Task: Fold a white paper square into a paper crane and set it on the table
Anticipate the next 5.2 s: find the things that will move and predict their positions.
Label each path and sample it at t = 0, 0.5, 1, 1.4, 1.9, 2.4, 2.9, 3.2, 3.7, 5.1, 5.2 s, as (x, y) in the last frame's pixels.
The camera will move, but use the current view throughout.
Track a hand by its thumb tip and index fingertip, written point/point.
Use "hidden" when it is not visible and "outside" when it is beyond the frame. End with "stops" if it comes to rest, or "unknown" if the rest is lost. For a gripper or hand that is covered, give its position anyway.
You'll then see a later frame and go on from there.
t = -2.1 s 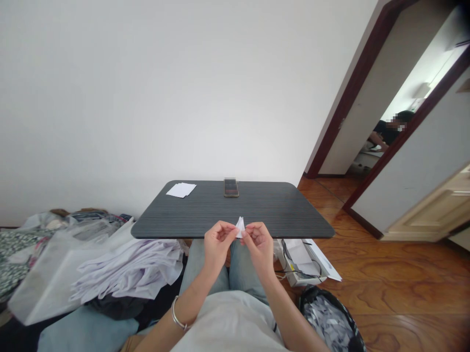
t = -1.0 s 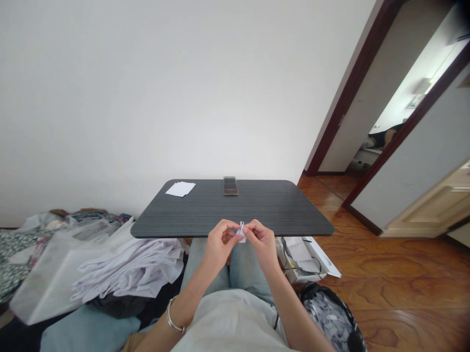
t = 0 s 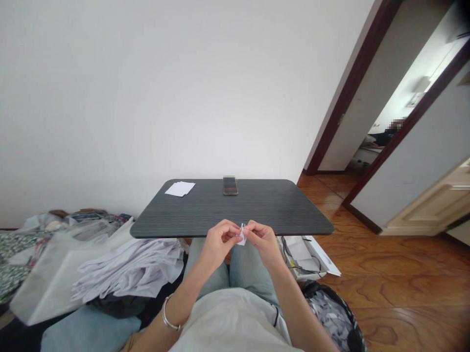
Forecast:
white folded origami paper: (242, 236) (242, 237) (242, 239) (243, 238) (243, 238) (243, 237) (243, 236) (243, 236) (242, 237) (234, 227) (234, 227)
left hand: (243, 238)/(242, 238) (243, 240)/(242, 240) (245, 241)/(242, 241) (245, 240)/(243, 240) (246, 240)/(243, 240) (245, 238)/(243, 238) (245, 238)/(244, 239) (245, 239)/(243, 240) (245, 239)/(243, 240) (236, 223)/(230, 229) (237, 224)/(231, 229)

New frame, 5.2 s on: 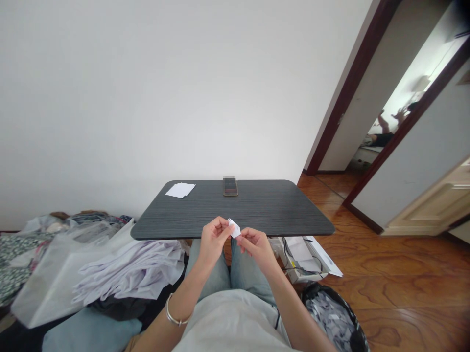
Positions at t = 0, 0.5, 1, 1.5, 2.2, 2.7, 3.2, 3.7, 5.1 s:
left hand: (237, 225)/(231, 231) (237, 226)/(232, 231) (233, 223)/(232, 229) (223, 220)/(226, 221) (229, 224)/(231, 229) (226, 222)/(228, 227) (232, 227)/(231, 233) (229, 222)/(234, 228) (231, 223)/(232, 234)

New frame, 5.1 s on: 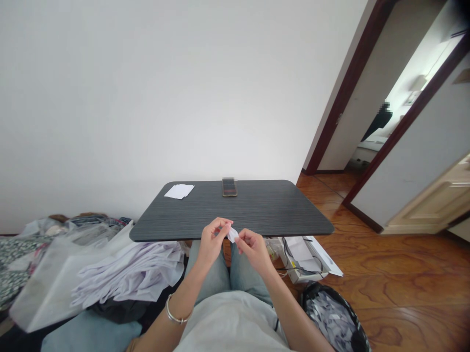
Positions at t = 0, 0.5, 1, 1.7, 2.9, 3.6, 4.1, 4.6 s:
white folded origami paper: (233, 235) (234, 233) (234, 229) (235, 226) (239, 227) stops
left hand: (230, 225)/(230, 236) (229, 226)/(232, 219) (234, 230)/(235, 224) (238, 232)/(234, 225) (238, 233)/(237, 228) (236, 234)/(239, 235) (238, 235)/(238, 235) (239, 236)/(238, 234)
right hand: (235, 237)/(239, 246) (240, 235)/(242, 245) (239, 233)/(241, 232) (240, 234)/(239, 231) (242, 233)/(239, 232) (245, 233)/(242, 238) stops

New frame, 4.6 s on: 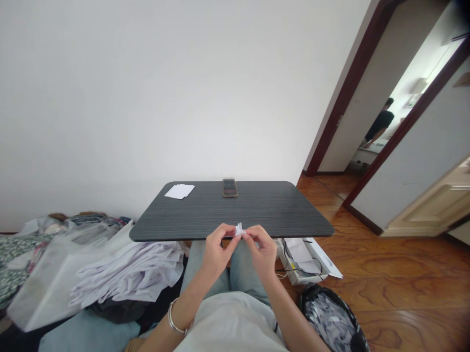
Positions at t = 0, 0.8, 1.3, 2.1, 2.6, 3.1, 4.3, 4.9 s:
white folded origami paper: (239, 230) (236, 231) (232, 232) (233, 235) (235, 233) (236, 230) (233, 235) (233, 238)
left hand: (239, 236)/(238, 234) (238, 235)/(240, 231) (238, 236)/(236, 230) (238, 239)/(239, 233) (240, 238)/(236, 226) (240, 234)/(237, 225) (236, 232)/(236, 228) (233, 228)/(234, 227)
right hand: (245, 234)/(242, 237) (242, 235)/(239, 237) (242, 237)/(238, 235) (243, 240)/(238, 240) (242, 237)/(240, 239) (242, 236)/(241, 239) (237, 236)/(239, 241) (236, 237)/(237, 242)

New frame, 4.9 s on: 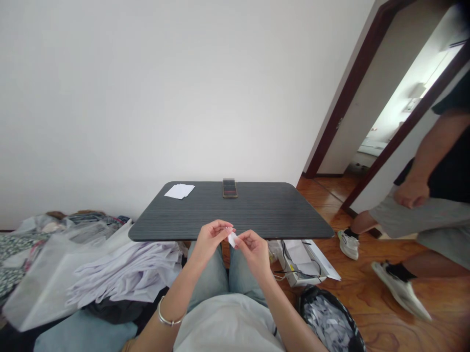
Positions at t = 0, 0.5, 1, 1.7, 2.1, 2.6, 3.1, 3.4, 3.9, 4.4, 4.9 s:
white folded origami paper: (232, 239) (230, 240) (233, 237) (235, 237) (234, 237) (236, 235) (239, 231) (238, 231) (240, 234) stops
left hand: (232, 229)/(233, 228) (232, 230)/(230, 235) (232, 234)/(230, 234) (234, 230)/(233, 229) (232, 229)/(233, 229) (234, 229)/(231, 231) (239, 236)/(235, 235) (236, 233)/(235, 236) (239, 237)/(240, 238) (237, 234)/(237, 243) (235, 230)/(235, 238)
right hand: (236, 238)/(237, 243) (234, 240)/(235, 245) (235, 236)/(237, 233) (239, 235)/(240, 246) (238, 235)/(239, 249) (241, 235)/(240, 247) (245, 235)/(243, 241) (245, 236)/(245, 232) (245, 235)/(243, 239) (242, 238)/(242, 242) (240, 237)/(241, 242)

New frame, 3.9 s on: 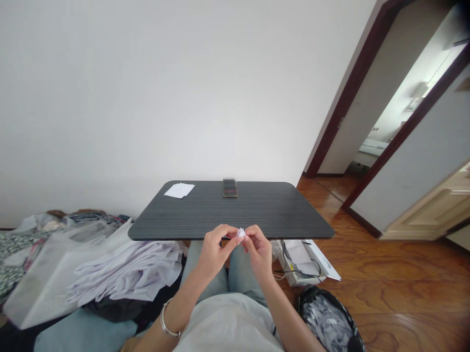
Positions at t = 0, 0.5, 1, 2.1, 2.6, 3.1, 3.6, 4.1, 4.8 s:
left hand: (240, 237)/(240, 238) (238, 234)/(237, 243) (236, 231)/(235, 238) (237, 230)/(233, 236) (233, 229)/(235, 232) (234, 227)/(233, 232) (233, 227)/(234, 231) (234, 229)/(232, 223) (238, 237)/(237, 235)

